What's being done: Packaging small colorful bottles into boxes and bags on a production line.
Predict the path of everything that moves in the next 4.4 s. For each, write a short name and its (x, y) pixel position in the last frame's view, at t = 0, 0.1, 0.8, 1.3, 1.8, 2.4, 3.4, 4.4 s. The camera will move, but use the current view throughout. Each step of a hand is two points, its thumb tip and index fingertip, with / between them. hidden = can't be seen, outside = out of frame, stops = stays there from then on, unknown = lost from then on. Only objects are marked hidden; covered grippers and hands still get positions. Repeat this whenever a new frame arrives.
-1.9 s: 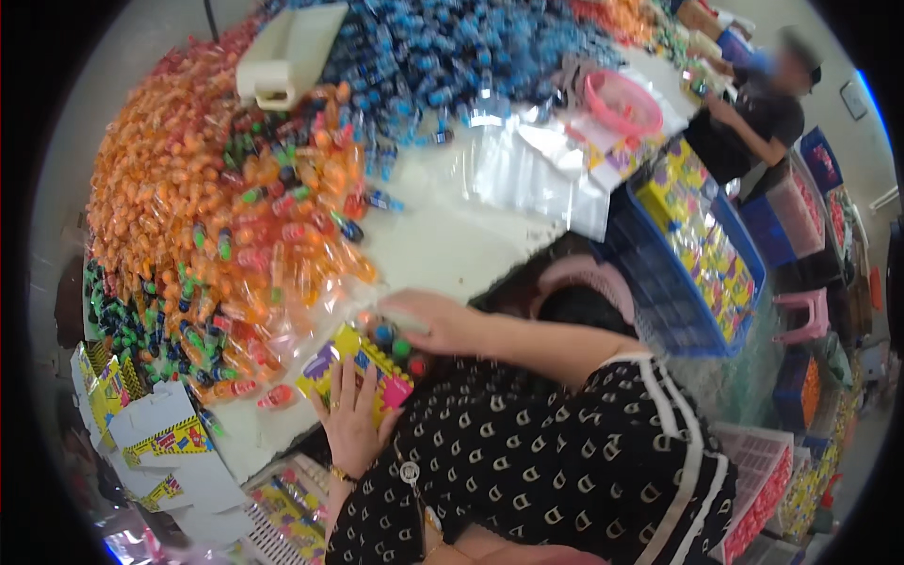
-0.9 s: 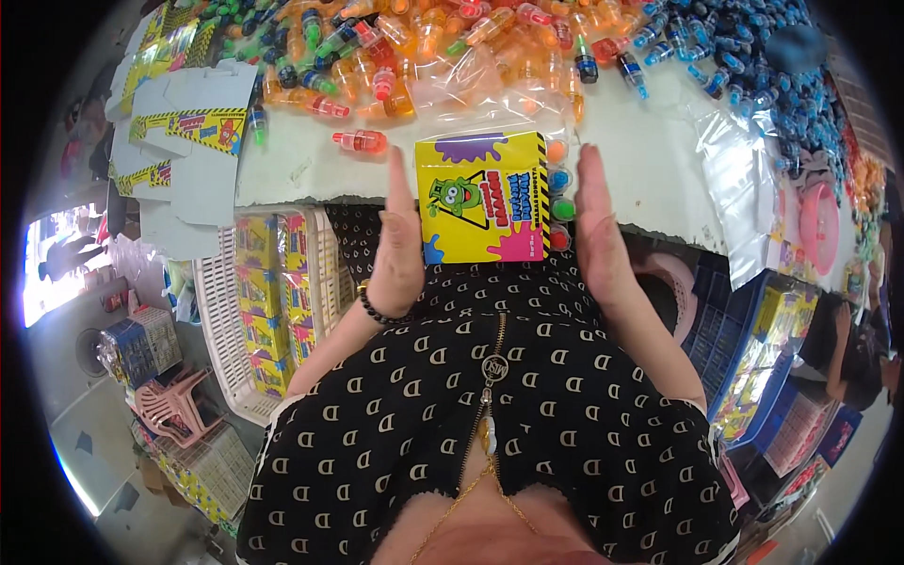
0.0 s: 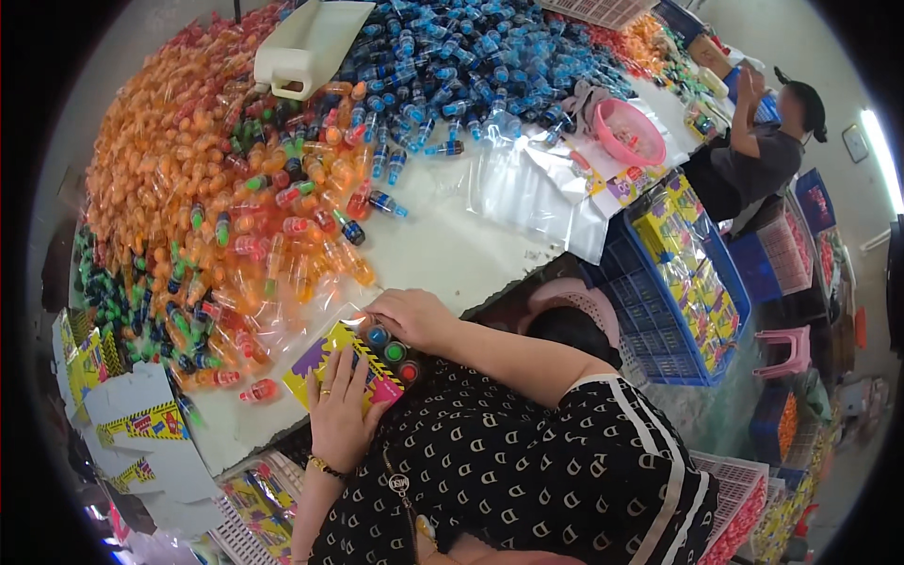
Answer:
left hand: (382, 408)/(363, 362) (383, 406)/(363, 361) (381, 403)/(361, 361) (380, 403)/(357, 363) (381, 403)/(358, 363) (314, 413)/(297, 398) (314, 393)/(304, 375) (309, 414)/(309, 390)
right hand: (383, 321)/(374, 312) (385, 323)/(375, 314) (381, 317)/(370, 306) (379, 320)/(373, 307) (368, 319)/(362, 309) (398, 329)/(393, 318) (399, 331)/(398, 323) (404, 333)/(401, 327)

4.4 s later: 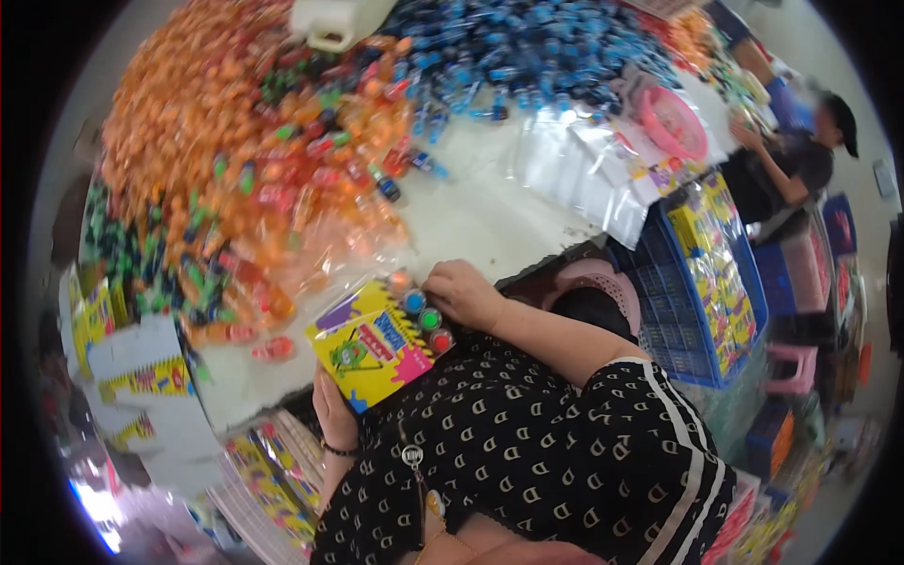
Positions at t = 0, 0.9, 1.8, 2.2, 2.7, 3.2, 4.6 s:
yellow printed box of bottles: (377, 340) (388, 336) (333, 345) (329, 345) (334, 334) (343, 333) (403, 341)
clear plastic bag: (339, 266) (352, 252) (305, 262) (309, 258) (313, 256) (311, 262) (355, 233)
clear plastic bag: hidden hidden (585, 376) (585, 376) (588, 344) (647, 261) (582, 179)
left hand: (328, 372)/(329, 346) (324, 346)/(320, 332) (302, 346)/(309, 333) (306, 350)/(308, 339) (308, 339)/(311, 326) (278, 328)/(277, 311) (530, 231)/(533, 188)
right hand: (436, 296)/(434, 289) (529, 255)/(529, 230) (577, 340)/(569, 322) (579, 345)/(577, 340) (585, 318)/(587, 314) (661, 230)/(655, 226) (612, 187)/(616, 153)

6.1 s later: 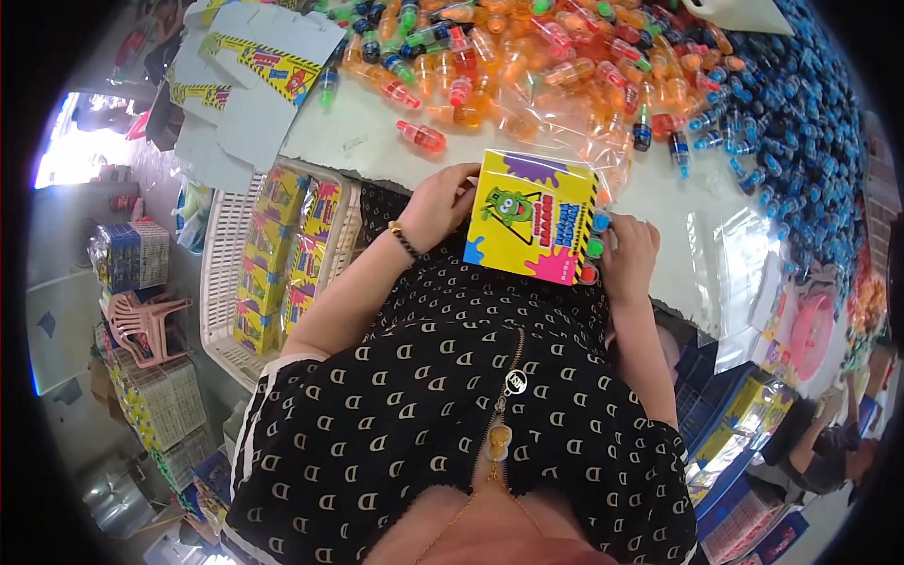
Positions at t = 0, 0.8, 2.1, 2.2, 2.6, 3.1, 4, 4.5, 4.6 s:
yellow printed box of bottles: (537, 219) (540, 225) (553, 235) stops
clear plastic bag: (565, 134) (569, 135) (604, 132) (613, 114) (578, 24) (477, 76) (586, 50) (567, 106) (574, 110)
left hand: (477, 197)/(481, 171) (484, 177)/(483, 171) (516, 148)/(523, 139) (537, 140)/(547, 129) (544, 87)/(539, 89) (570, 113)/(576, 95) (487, 86)/(486, 88) (493, 158)/(490, 153) (497, 168)/(493, 162)
right hand: (605, 233)/(607, 217) (608, 243)/(608, 234) (658, 197)/(662, 191) (663, 175)/(669, 166) (661, 130)/(678, 120) (515, 57)/outside (699, 120)/(698, 111) (642, 225)/(632, 209) (638, 234)/(632, 214)

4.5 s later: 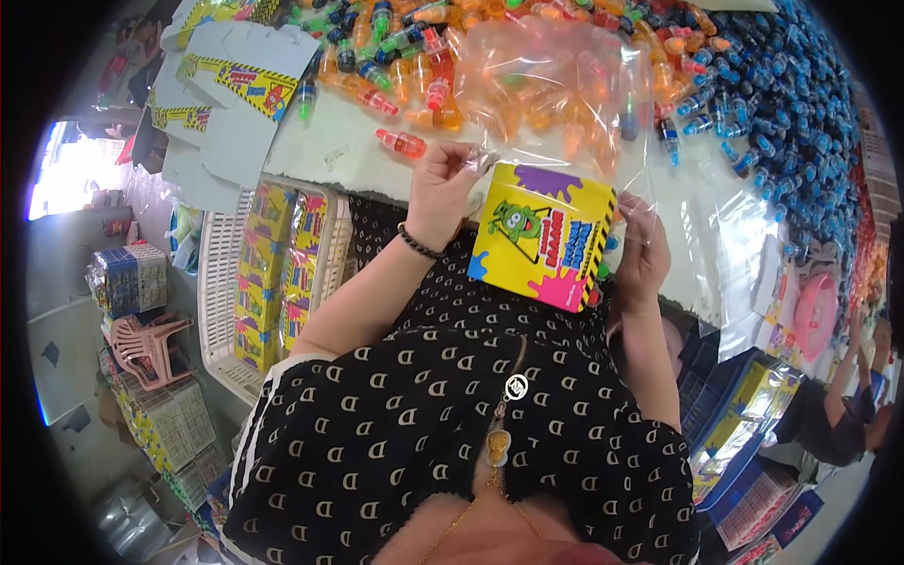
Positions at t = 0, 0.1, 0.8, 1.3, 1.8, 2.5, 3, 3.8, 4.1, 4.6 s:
yellow printed box of bottles: (545, 237) (545, 237) (543, 237) (540, 253) (520, 253) (525, 243) (524, 248) (522, 227) (519, 241) (520, 233)
clear plastic bag: (555, 102) (562, 105) (566, 121) (560, 136) (544, 133) (546, 130) (567, 145) (544, 119) (551, 127) (531, 203)
left hand: (480, 160)/(477, 155) (485, 170)/(482, 163) (494, 182)/(491, 172) (486, 181)/(481, 179) (468, 210)/(468, 195) (453, 217)/(459, 206) (466, 226)/(469, 221) (517, 274)/(538, 232) (488, 247)/(491, 212) (447, 258)/(453, 248)
right hand: (638, 221)/(628, 205) (635, 230)/(628, 209) (624, 234)/(626, 217) (607, 225)/(613, 223) (592, 232)/(596, 225) (607, 255)/(610, 242) (595, 276)/(597, 263) (603, 248)/(604, 242) (602, 268)/(605, 260) (584, 299)/(586, 289)

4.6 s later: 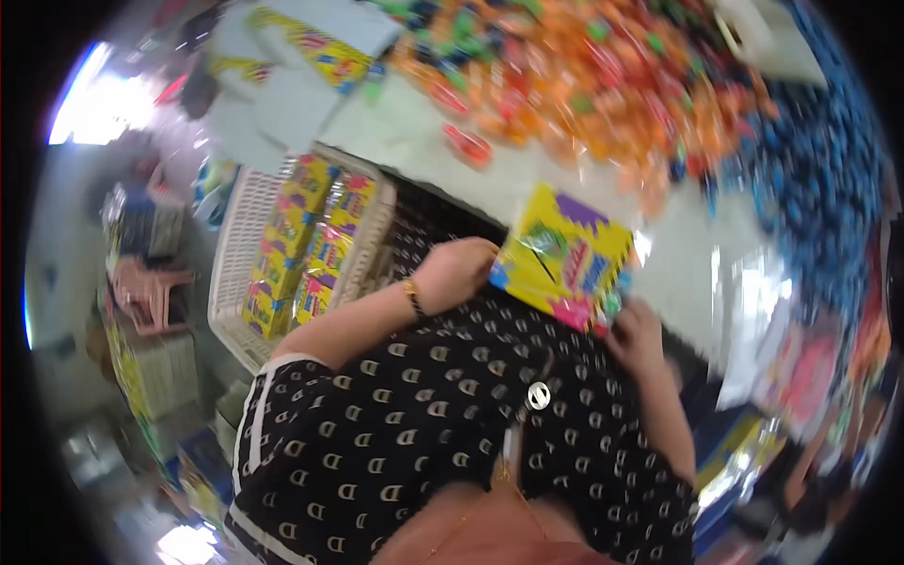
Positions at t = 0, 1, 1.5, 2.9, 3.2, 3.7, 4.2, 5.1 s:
yellow printed box of bottles: (565, 258) (593, 213) (593, 212) (406, 230) (257, 289) (300, 344) (291, 347) (291, 347)
clear plastic bag: (579, 233) (588, 235) (585, 238) (404, 256) (260, 283) (300, 342) (291, 347) (291, 347)
folding carton with white inside: (311, 64) (311, 64) (311, 64) (311, 64) (311, 64) (311, 64) (322, 57) (506, 100)
left hand: (492, 268)/(500, 260) (502, 265)/(500, 248) (491, 271)/(500, 244) (365, 231)/(387, 214) (256, 307)/(269, 298) (285, 349)/(302, 356) (317, 124)/(310, 120) (513, 196)/(496, 168)
right hand: (607, 332)/(611, 322) (627, 303)/(641, 280) (631, 314)/(652, 283) (610, 220)/(627, 173) (595, 213)/(602, 179) (591, 220)/(588, 195) (585, 232)/(583, 215) (591, 173)/(603, 141)

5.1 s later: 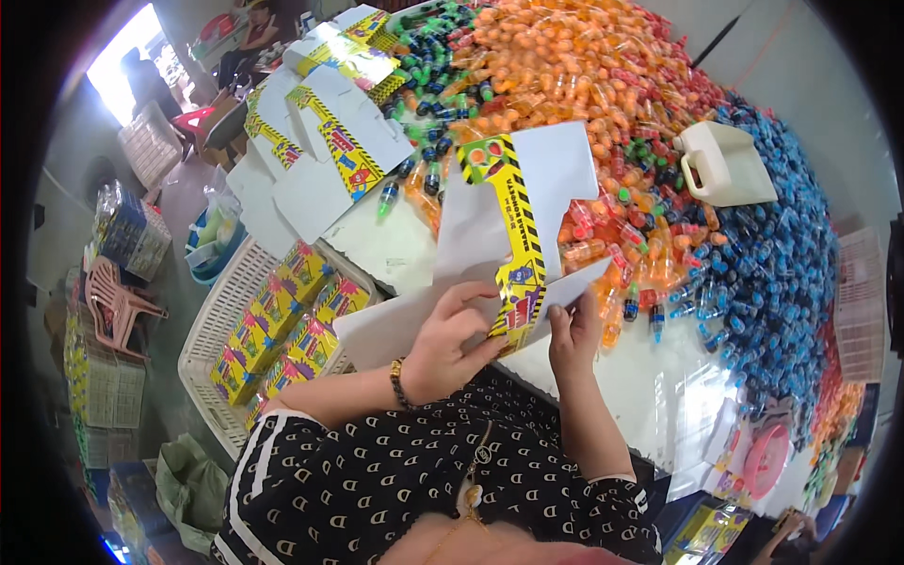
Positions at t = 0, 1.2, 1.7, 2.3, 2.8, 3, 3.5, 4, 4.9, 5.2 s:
folding carton with white inside: (494, 247) (533, 365) (500, 364) (490, 357) (486, 343) (483, 341) (483, 341) (474, 337) (483, 343) (483, 343)
small red bottle: (457, 272) (457, 272) (457, 272) (457, 272) (457, 272) (457, 272) (457, 272) (457, 272) (457, 236) (459, 218)
left hand: (490, 324)/(480, 302) (518, 338)/(519, 302) (491, 341)/(496, 300) (502, 330)/(514, 297) (523, 322)/(531, 297) (650, 552)/(670, 524) outside (415, 245)/(408, 249) (454, 252)/(469, 239) (464, 223)/(467, 214)
right hand: (553, 306)/(565, 279) (564, 377)/(585, 340) (527, 362)/(539, 313) (565, 387)/(596, 349) (533, 386)/(526, 345) (612, 310)/(613, 289) (642, 295)/(639, 283) (557, 344)/(547, 320) (589, 221)/(604, 219) (601, 219)/(612, 218)

